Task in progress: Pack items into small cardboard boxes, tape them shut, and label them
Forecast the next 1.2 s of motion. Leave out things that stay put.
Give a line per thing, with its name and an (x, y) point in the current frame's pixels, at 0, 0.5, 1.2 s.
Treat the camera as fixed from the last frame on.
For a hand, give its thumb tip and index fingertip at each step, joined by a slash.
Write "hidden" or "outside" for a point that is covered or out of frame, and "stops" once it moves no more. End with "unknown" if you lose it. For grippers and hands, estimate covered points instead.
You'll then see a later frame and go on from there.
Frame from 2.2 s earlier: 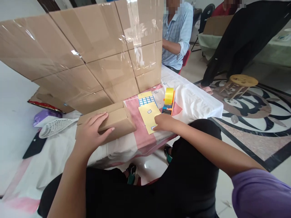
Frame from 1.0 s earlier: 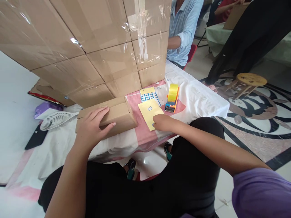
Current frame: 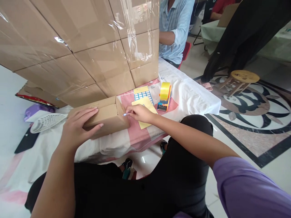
right hand: (128, 114)/(126, 115) (129, 114)/(130, 109) (130, 119)/(126, 113)

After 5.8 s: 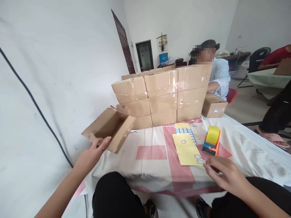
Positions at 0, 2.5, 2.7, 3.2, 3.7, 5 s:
small cardboard box with tape-covered flaps: (110, 129) (139, 152) (138, 151) (138, 149) (136, 147) (151, 154)
purple tissue pack: hidden (145, 137) (145, 138) (147, 141) (148, 146) (152, 149)
left hand: (103, 147)/(108, 139) (140, 147)/(142, 128) (140, 146)/(143, 127) (141, 152)/(146, 132) (142, 148)/(146, 145) (136, 142)/(139, 137)
right hand: (205, 164)/(207, 169) (154, 164)/(159, 135) (154, 165)/(159, 136) (153, 165)/(159, 136) (153, 164)/(159, 135) (173, 155)/(165, 137)

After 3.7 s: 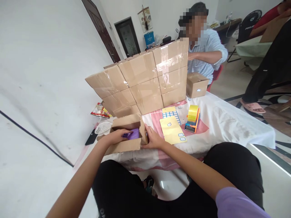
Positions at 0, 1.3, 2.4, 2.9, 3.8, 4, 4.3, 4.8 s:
small cardboard box with tape-covered flaps: (124, 137) (136, 141) (139, 137) (137, 132) (134, 133) stops
orange tape dispenser with yellow roll: (193, 119) (193, 119) (193, 119) (185, 123) (164, 134) (164, 131) (167, 128) (174, 125)
strip of clear tape: hidden hidden hidden hidden hidden hidden (168, 147) (172, 154)
left hand: (128, 137)/(133, 133) (121, 132)/(124, 128) (139, 143)/(139, 137) (137, 138)/(139, 130) (165, 148)/(166, 147) (165, 147)/(165, 150) (167, 150)/(167, 155) (172, 153)/(170, 152)
right hand: (141, 149)/(144, 123) (157, 138)/(146, 123) unknown

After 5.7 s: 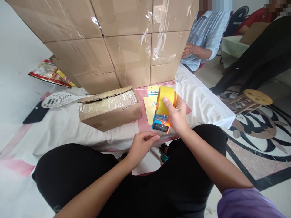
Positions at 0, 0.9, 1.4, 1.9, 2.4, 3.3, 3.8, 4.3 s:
orange tape dispenser with yellow roll: (164, 109) (178, 99) (173, 100) stops
strip of clear tape: (158, 139) (146, 127) (136, 123) (135, 126) (94, 102) (100, 99) (108, 100) (108, 100)
left hand: (160, 136)/(160, 138) (149, 125)/(148, 129) (137, 121)/(139, 125) (136, 127)/(139, 128) (74, 106)/(78, 108) (109, 117)/(108, 104) (105, 116)/(108, 109) (110, 115)/(110, 110)
right hand: (164, 96)/(163, 98) (178, 86)/(177, 89) (174, 90)/(183, 87) (141, 125)/(139, 127) (133, 98)/(133, 104) (107, 96)/(113, 96) (145, 80)/(146, 80) (152, 100)/(152, 101)

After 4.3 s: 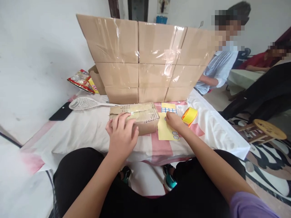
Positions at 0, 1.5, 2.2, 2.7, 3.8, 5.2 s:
small blue-bordered label: (175, 133) (153, 122) (154, 119) (157, 118) (153, 119) (151, 120)
left hand: (135, 127)/(136, 122) (124, 120)/(120, 114) (125, 121)/(121, 114) (125, 121)/(121, 114) (125, 121)/(122, 114) (122, 121)/(118, 115)
right hand: (166, 117)/(165, 118) (153, 122)/(154, 121) (152, 120)/(154, 119) (156, 118)/(157, 118) (154, 120)/(155, 120) (149, 132)/(149, 107)

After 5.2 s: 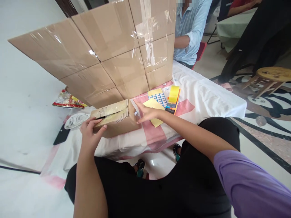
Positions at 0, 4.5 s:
small cardboard box with tape-covered flaps: (116, 118) (185, 64)
left hand: (106, 125)/(103, 121) (53, 126)/(59, 124)
right hand: (137, 125)/(130, 102) (142, 131)/(139, 117)

